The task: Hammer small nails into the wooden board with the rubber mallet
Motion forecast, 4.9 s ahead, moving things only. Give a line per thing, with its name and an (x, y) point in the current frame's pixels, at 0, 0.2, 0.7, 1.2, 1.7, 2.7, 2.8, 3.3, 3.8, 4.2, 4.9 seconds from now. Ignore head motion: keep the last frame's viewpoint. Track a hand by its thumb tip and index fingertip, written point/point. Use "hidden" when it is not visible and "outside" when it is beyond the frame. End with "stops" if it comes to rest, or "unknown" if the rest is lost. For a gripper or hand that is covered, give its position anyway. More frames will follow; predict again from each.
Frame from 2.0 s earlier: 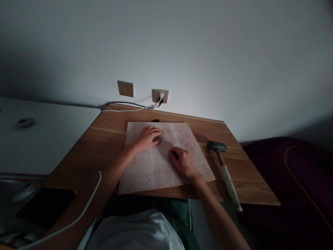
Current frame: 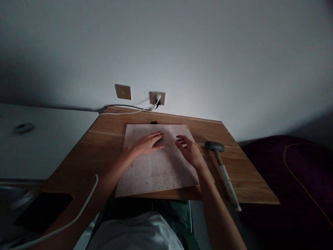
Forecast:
pale square wooden board: (159, 155) (159, 155) (160, 155) (160, 154) (143, 153) (123, 153) (124, 152) (125, 151) (136, 153) (154, 157) (157, 157)
left hand: (163, 147)/(165, 137) (166, 150)/(167, 137) (169, 155)/(175, 148) (145, 176)/(150, 164) (118, 164)/(115, 155) (92, 156)/(89, 151) (91, 155)/(88, 150) (95, 156)/(90, 149) (110, 159)/(107, 151) (126, 168)/(126, 159) (146, 148)/(149, 143)
right hand: (177, 142)/(176, 139) (186, 138)/(185, 137) (200, 139)/(198, 139) (195, 155)/(195, 149) (177, 161)/(177, 153) (162, 164)/(160, 160) (163, 164)/(160, 160) (165, 164)/(163, 158) (168, 169)/(164, 162) (190, 169)/(188, 164) (171, 160)/(168, 157)

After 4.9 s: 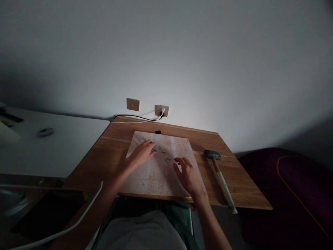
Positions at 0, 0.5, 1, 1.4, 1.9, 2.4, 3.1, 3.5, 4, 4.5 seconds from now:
bunch of small metal nails: (160, 153) (165, 149) (167, 150) (167, 151) (165, 151) stops
left hand: (153, 152)/(156, 148) (160, 151)/(166, 149) (158, 150)/(165, 148) (160, 154)/(165, 150) stops
right hand: (175, 163)/(173, 161) (172, 151)/(169, 149) (171, 151)/(168, 150) (169, 152)/(167, 151) (169, 156)/(165, 152) stops

